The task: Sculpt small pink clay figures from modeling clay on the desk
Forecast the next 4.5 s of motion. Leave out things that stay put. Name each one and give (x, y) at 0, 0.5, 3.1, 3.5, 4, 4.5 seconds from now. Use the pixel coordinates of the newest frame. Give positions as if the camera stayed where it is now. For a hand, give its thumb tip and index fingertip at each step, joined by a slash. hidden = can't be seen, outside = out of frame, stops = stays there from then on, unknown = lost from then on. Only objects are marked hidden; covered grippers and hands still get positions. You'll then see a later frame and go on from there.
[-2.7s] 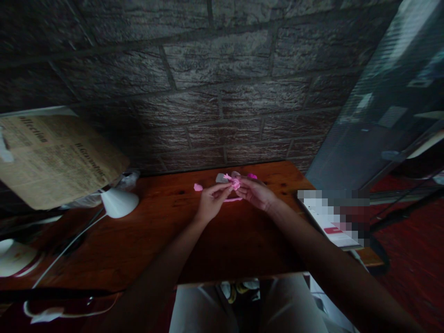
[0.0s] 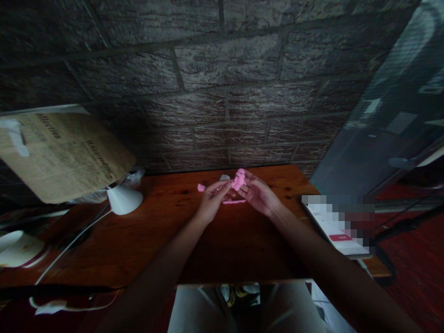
pink clay figure body with limbs: (238, 182) (238, 182) (272, 175) (273, 178) (293, 197) (293, 197)
left hand: (232, 185)/(235, 183) (234, 187)/(234, 182) (237, 189)/(233, 184) (237, 188)/(233, 184) (245, 196)/(241, 190) (247, 196)/(241, 193)
right hand: (242, 180)/(242, 170) (243, 179)/(241, 170) (272, 175)/(271, 172) (272, 174)/(272, 168) (288, 308)/(286, 310) outside

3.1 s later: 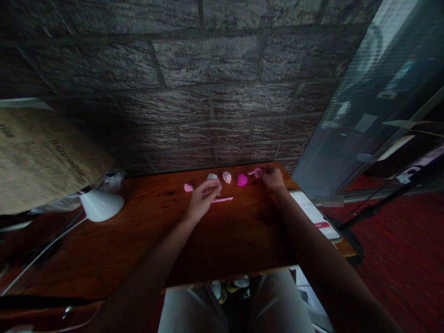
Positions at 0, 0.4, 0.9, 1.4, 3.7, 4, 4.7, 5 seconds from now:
pink clay figure body with limbs: (257, 172) (258, 175) (275, 191) (275, 191) (262, 173) stops
left hand: (222, 187)/(219, 183) (222, 186)/(219, 182) (231, 193)/(227, 188) (233, 193)/(227, 191) (219, 189)/(221, 187) (219, 189)/(221, 187) (198, 185)/(192, 176) (198, 189)/(197, 178)
right hand: (257, 172)/(256, 169) (257, 171)/(257, 165) (271, 294)/(269, 297) outside (258, 175)/(259, 172) (263, 174)/(265, 168) (234, 196)/(244, 206) (218, 179)/(222, 187)

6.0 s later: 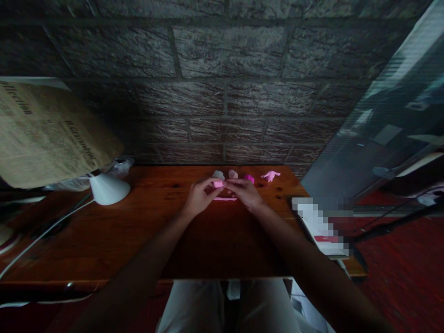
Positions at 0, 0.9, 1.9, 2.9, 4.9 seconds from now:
right hand: (222, 183)/(220, 183) (227, 178)/(224, 185) (252, 230)/(266, 245) (250, 228)/(264, 244) (318, 223)/(318, 223)

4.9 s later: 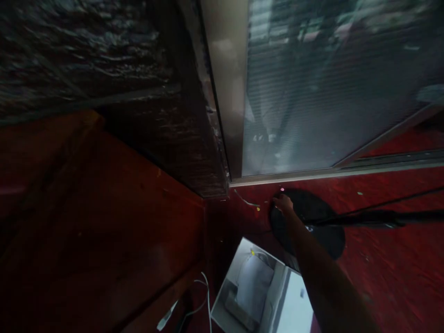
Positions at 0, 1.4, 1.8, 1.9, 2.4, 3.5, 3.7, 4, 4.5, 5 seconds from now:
small round pink clay head: (282, 190) (255, 186) (221, 253) outside hidden hidden hidden hidden hidden hidden
right hand: (273, 199)/(274, 199) (254, 187)/(248, 190) (227, 255)/(219, 259) outside unknown

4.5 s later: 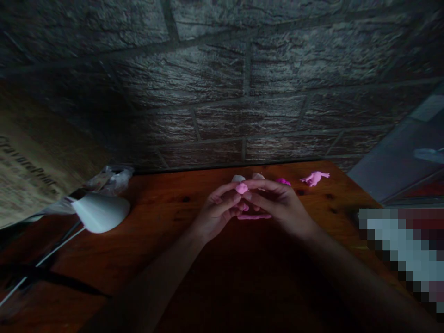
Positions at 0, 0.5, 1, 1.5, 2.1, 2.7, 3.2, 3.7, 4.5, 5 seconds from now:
pink clay figure body with limbs: (315, 178) (315, 178) (315, 178) (315, 178) (315, 178) (315, 178) (315, 178) (315, 178) (320, 176) (332, 190)
small round pink clay head: (241, 188) (243, 189) (241, 192) (244, 193) (243, 191) (241, 191) (243, 194) (282, 165) hidden hidden
left hand: (241, 196)/(243, 186) (243, 199)/(242, 186) (243, 197)/(246, 186) (244, 197)/(247, 190) (241, 199)/(242, 184) (239, 195)/(241, 190) (240, 194)/(242, 193) (247, 200)/(249, 195) (336, 178)/(328, 181) (367, 194)/(355, 195)
right hand: (246, 195)/(240, 185) (247, 200)/(242, 185) (248, 201)/(239, 186) (250, 192)/(242, 187) (246, 201)/(243, 189) (249, 194)/(243, 190) (248, 193)/(242, 190) (284, 166)/(278, 164) unknown

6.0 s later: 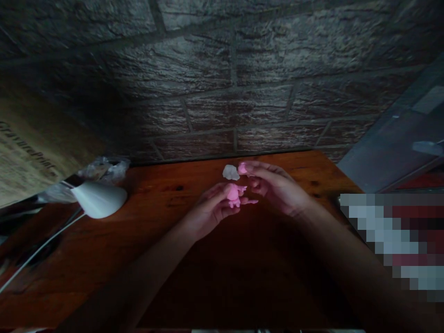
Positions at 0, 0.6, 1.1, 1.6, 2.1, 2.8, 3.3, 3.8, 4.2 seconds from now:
small round pink clay head: (242, 168) (235, 178) (231, 180) (230, 180) (228, 180) (229, 183) (230, 179) stops
left hand: (232, 186)/(237, 187) (237, 194)/(234, 186) (238, 197)/(235, 187) (238, 195)/(234, 186) (238, 196)/(234, 188) (238, 196)/(234, 189) (236, 194)/(234, 184) (237, 194)/(238, 187) (234, 191)/(236, 187)
right hand: (243, 169)/(241, 166) (236, 179)/(235, 175) (235, 185)/(230, 176) (233, 182)/(229, 177) (232, 183)/(227, 178) (231, 187)/(227, 179) (232, 181)/(230, 177) stops

